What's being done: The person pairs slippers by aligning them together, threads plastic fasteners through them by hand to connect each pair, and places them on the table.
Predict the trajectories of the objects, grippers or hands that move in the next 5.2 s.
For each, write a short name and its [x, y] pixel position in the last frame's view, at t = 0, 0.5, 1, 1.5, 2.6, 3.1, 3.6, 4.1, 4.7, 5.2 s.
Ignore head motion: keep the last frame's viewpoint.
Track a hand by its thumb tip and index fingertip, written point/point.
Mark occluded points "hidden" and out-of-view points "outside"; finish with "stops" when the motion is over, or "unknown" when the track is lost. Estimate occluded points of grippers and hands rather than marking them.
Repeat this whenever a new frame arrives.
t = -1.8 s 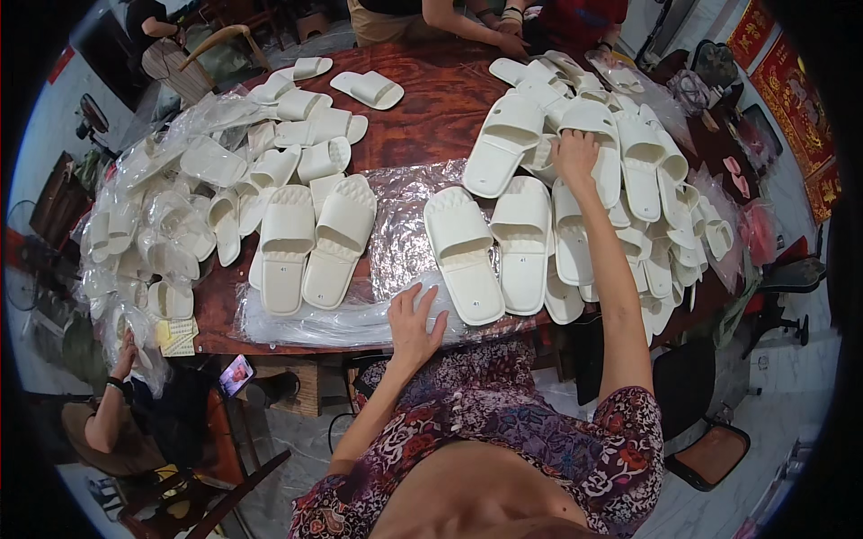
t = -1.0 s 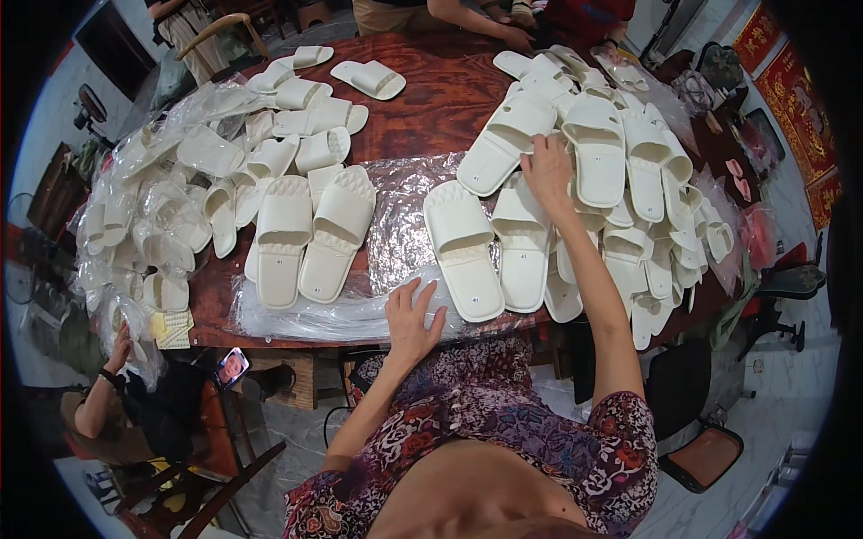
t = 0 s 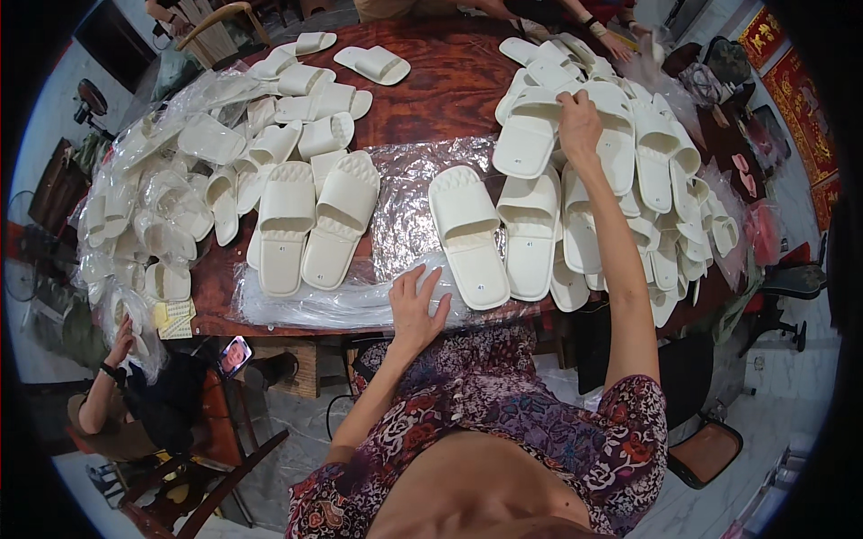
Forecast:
white slide slipper: [286, 228] [286, 228] [286, 228] [286, 228] [288, 225] [288, 223] [287, 241] [344, 280] [352, 284] [357, 291]
white slide slipper: [341, 220] [341, 220] [341, 220] [341, 220] [341, 220] [351, 213] [352, 240] [404, 286] stops
right hand: [566, 108]/[561, 99] [574, 120]/[567, 109] [540, 173]/[539, 154] [493, 220]/[479, 203] [384, 244]/[390, 221] [362, 230]/[380, 216] [377, 244]/[388, 230] [433, 290]/[444, 275] [437, 292]/[448, 279] [448, 280]/[451, 271]

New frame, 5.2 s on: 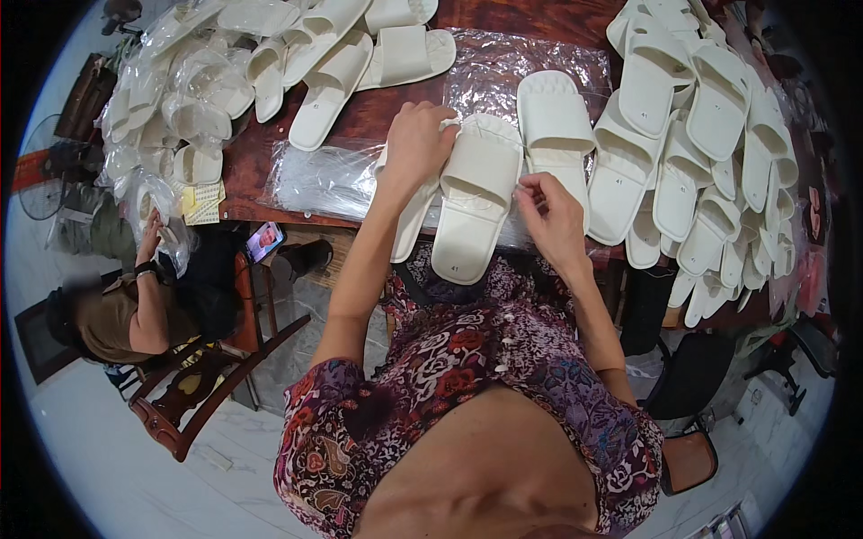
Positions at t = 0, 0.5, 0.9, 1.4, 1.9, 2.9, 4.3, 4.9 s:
left hand: [453, 126]/[451, 113] [461, 127]/[460, 120] [473, 128]/[477, 120] [474, 132]/[480, 122] [391, 142]/[396, 125] [403, 171]/[392, 149] [431, 190]/[423, 169] [447, 182]/[446, 161]
right hand: [519, 194]/[525, 185] [518, 155]/[520, 147] [496, 132]/[498, 127] [494, 134]/[499, 134] [505, 182]/[517, 159] [503, 180]/[513, 156] [465, 201]/[467, 162] [456, 185]/[465, 158]

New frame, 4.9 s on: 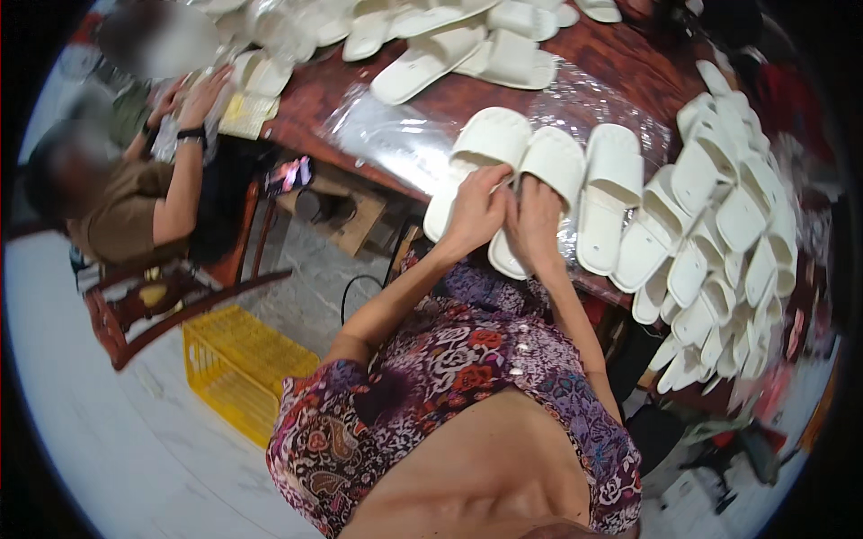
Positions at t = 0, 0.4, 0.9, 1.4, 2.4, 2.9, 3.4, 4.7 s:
white slide slipper: [476, 172] [480, 174] [482, 161] [505, 159] [630, 210] [615, 209] [617, 206] [763, 159]
white slide slipper: [539, 198] [538, 199] [538, 189] [570, 182] [684, 229] [677, 229] [674, 227] [782, 188]
left hand: [502, 189]/[506, 169] [503, 198]/[505, 177] [506, 201]/[501, 168] [536, 229]/[530, 179] [601, 311]/[641, 278] [562, 267]/[591, 265] [529, 211]/[545, 198] [513, 216]/[530, 206]
right hand: [507, 194]/[524, 174] [504, 193]/[520, 182] [508, 187]/[517, 185] [534, 192]/[547, 179] [641, 244]/[663, 233] [645, 243]/[660, 225] [646, 230]/[658, 218] [792, 169]/[790, 163]

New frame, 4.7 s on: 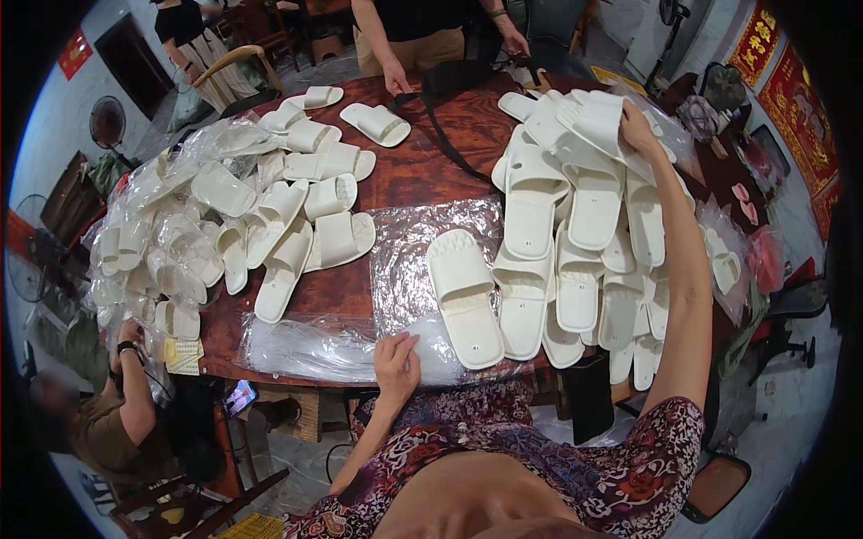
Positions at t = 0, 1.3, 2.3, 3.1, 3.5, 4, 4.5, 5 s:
white slide slipper: hidden hidden hidden [216, 235] [216, 235] [236, 227] [229, 225] [331, 308]
white slide slipper: hidden hidden hidden hidden [293, 184] [303, 181] [301, 191] [402, 297]
left hand: [406, 353]/[412, 338] [411, 351]/[413, 339] outside [184, 447]/[223, 454] [265, 289]/[252, 280] [232, 268]/[228, 271] [223, 267]/[227, 263] [329, 361]/[331, 349]
right hand: [610, 108]/[605, 104] [570, 178]/[563, 168] [417, 343]/[411, 337] [376, 313]/[372, 306] [332, 241]/[330, 229] [333, 210]/[318, 188] [337, 223]/[315, 201] [444, 336]/[421, 313]

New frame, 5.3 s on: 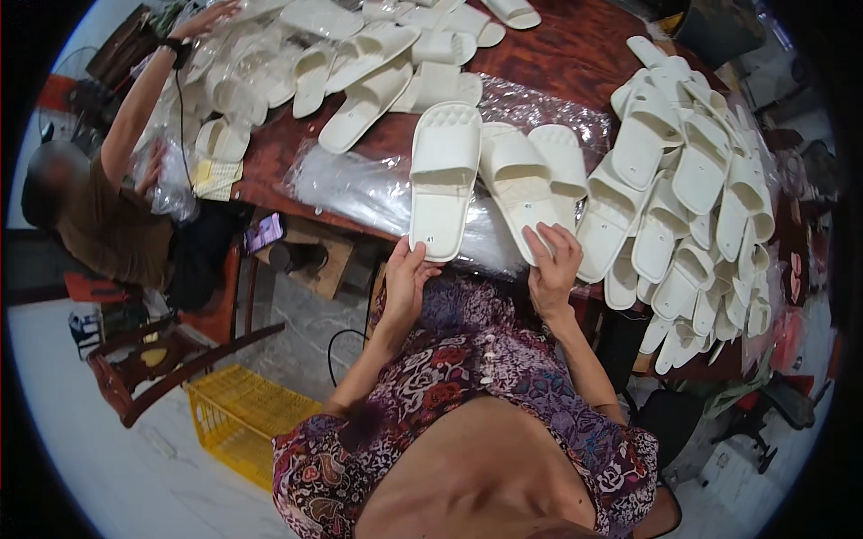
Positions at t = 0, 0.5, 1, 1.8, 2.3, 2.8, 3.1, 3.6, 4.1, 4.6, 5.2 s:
white slide slipper: [442, 179] [419, 194] [420, 191] [418, 189] [419, 186] [419, 184] [421, 185] [424, 185] [422, 189] [434, 201] [436, 199]
white slide slipper: [520, 189] [495, 205] [497, 204] [494, 200] [495, 200] [495, 200] [496, 202] [496, 199] [487, 198] [492, 215] [493, 215]
left hand: [417, 242]/[423, 233] [402, 246]/[405, 238] [395, 245]/[381, 226] [423, 246]/[421, 223] [424, 246]/[422, 224] [426, 244]/[425, 222] [435, 243]/[439, 221] [414, 210]/[404, 178] [395, 188]/[389, 162] [411, 203]/[407, 171] [414, 198]/[412, 169]
right hand: [538, 260]/[524, 230] [507, 279]/[492, 249] [495, 282]/[494, 253] [459, 241]/[456, 224] [448, 238]/[451, 226] [451, 236]/[456, 230] [452, 239]/[458, 233] [474, 228]/[485, 203] [452, 216]/[469, 188] [458, 234]/[478, 198] [466, 234]/[485, 199]

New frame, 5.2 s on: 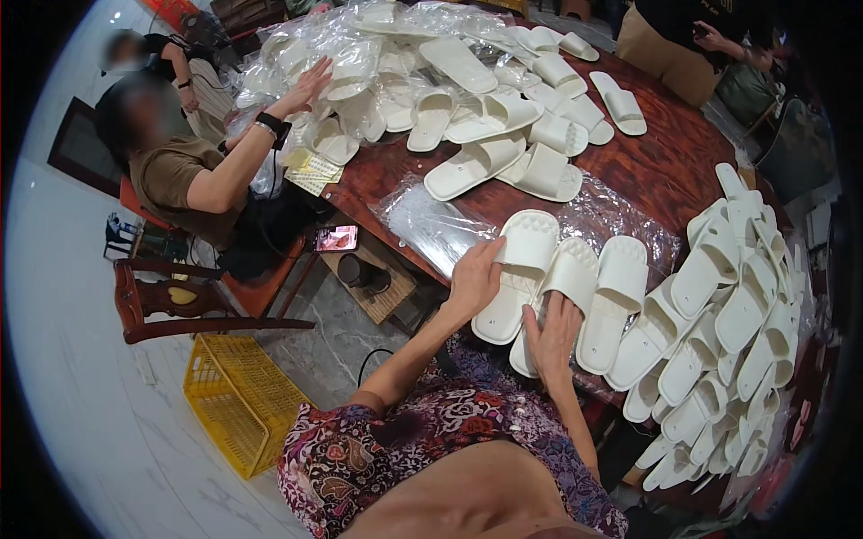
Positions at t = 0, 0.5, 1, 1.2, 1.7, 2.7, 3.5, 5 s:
white slide slipper: [431, 120] [431, 120] [431, 120] [427, 119] [428, 115] [517, 203] [536, 245] [530, 250]
white slide slipper: [494, 117] [494, 117] [494, 117] [494, 117] [494, 119] [606, 224] [580, 289] [575, 281]
left hand: [493, 263]/[500, 237] [483, 216]/[478, 196] [421, 155]/[420, 156] [416, 149]/[420, 151] [421, 139]/[422, 136] [484, 259]/[485, 242] [478, 258]/[467, 242] [587, 228]/[598, 221]
right hand: [527, 311]/[554, 285] [531, 308]/[548, 283] [535, 263]/[535, 251] [490, 215]/[492, 200] [461, 132]/[453, 145] [590, 279]/[580, 283] [557, 351]/[545, 350] [597, 231]/[600, 226]

